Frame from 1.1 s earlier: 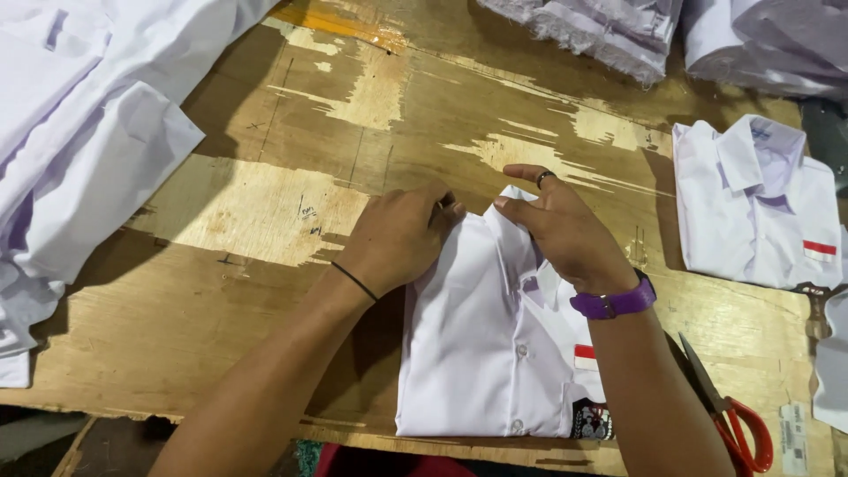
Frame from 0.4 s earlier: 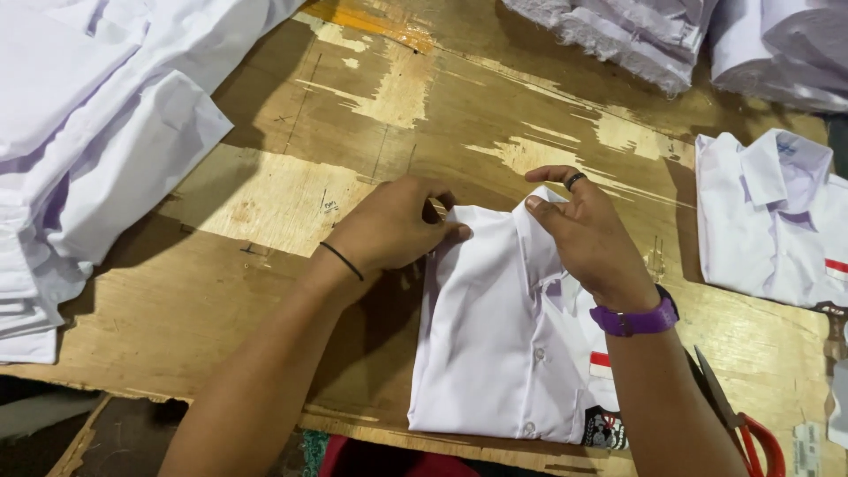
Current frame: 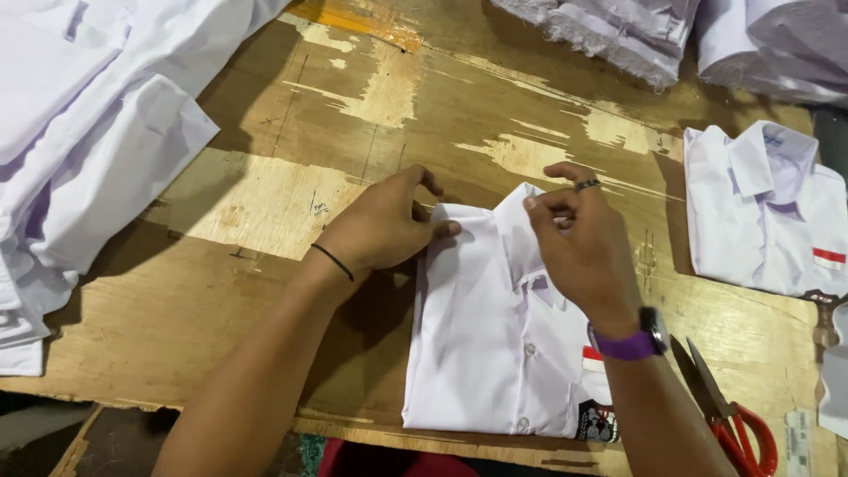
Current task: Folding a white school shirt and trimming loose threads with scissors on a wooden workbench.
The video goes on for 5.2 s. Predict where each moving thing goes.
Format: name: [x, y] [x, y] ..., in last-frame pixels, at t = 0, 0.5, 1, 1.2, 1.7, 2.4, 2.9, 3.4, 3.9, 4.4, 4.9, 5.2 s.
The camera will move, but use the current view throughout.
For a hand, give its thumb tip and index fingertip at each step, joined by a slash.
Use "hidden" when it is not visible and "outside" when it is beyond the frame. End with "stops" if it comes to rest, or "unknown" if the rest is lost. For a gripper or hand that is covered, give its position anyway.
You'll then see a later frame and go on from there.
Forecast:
folded white school shirt: [507, 319] [521, 323] [524, 327] [523, 328] [529, 329] [536, 326] [530, 329] [536, 329] [533, 329] [540, 329] [533, 326] [531, 325]
left hand: [440, 230]/[441, 199] [449, 264]/[446, 199] [452, 254]/[449, 207] [452, 252]/[449, 211] [462, 207]/[467, 183] [517, 221]/[509, 211] [568, 211]/[575, 210] [586, 219]/[589, 216] [580, 215]/[594, 211] [546, 209]/[560, 179] [505, 218]/[512, 201] [503, 222]/[506, 208]
right hand: [536, 203]/[548, 177] [629, 279]/[624, 284] [629, 264]/[623, 264] [623, 267]/[631, 257] [616, 247]/[619, 227] [602, 222]/[584, 202] [601, 226]/[595, 208] [597, 225]/[583, 222] [587, 227]/[576, 225] [593, 227]/[584, 234] stops

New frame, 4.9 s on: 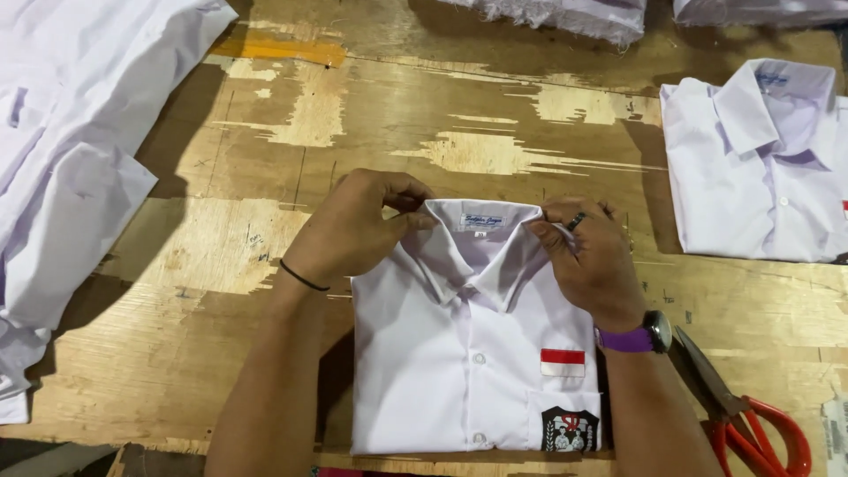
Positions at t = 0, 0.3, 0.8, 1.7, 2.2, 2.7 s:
left hand: [429, 227]/[439, 206] [427, 230]/[434, 214] [415, 230]/[423, 218] [367, 231]/[381, 237] [386, 234]/[388, 231] [361, 230]/[356, 244]
right hand: [534, 223]/[536, 225] [535, 224]/[538, 226] [532, 229]/[534, 223] [547, 226]/[547, 230] [552, 231]/[546, 226] [571, 225]/[565, 229]

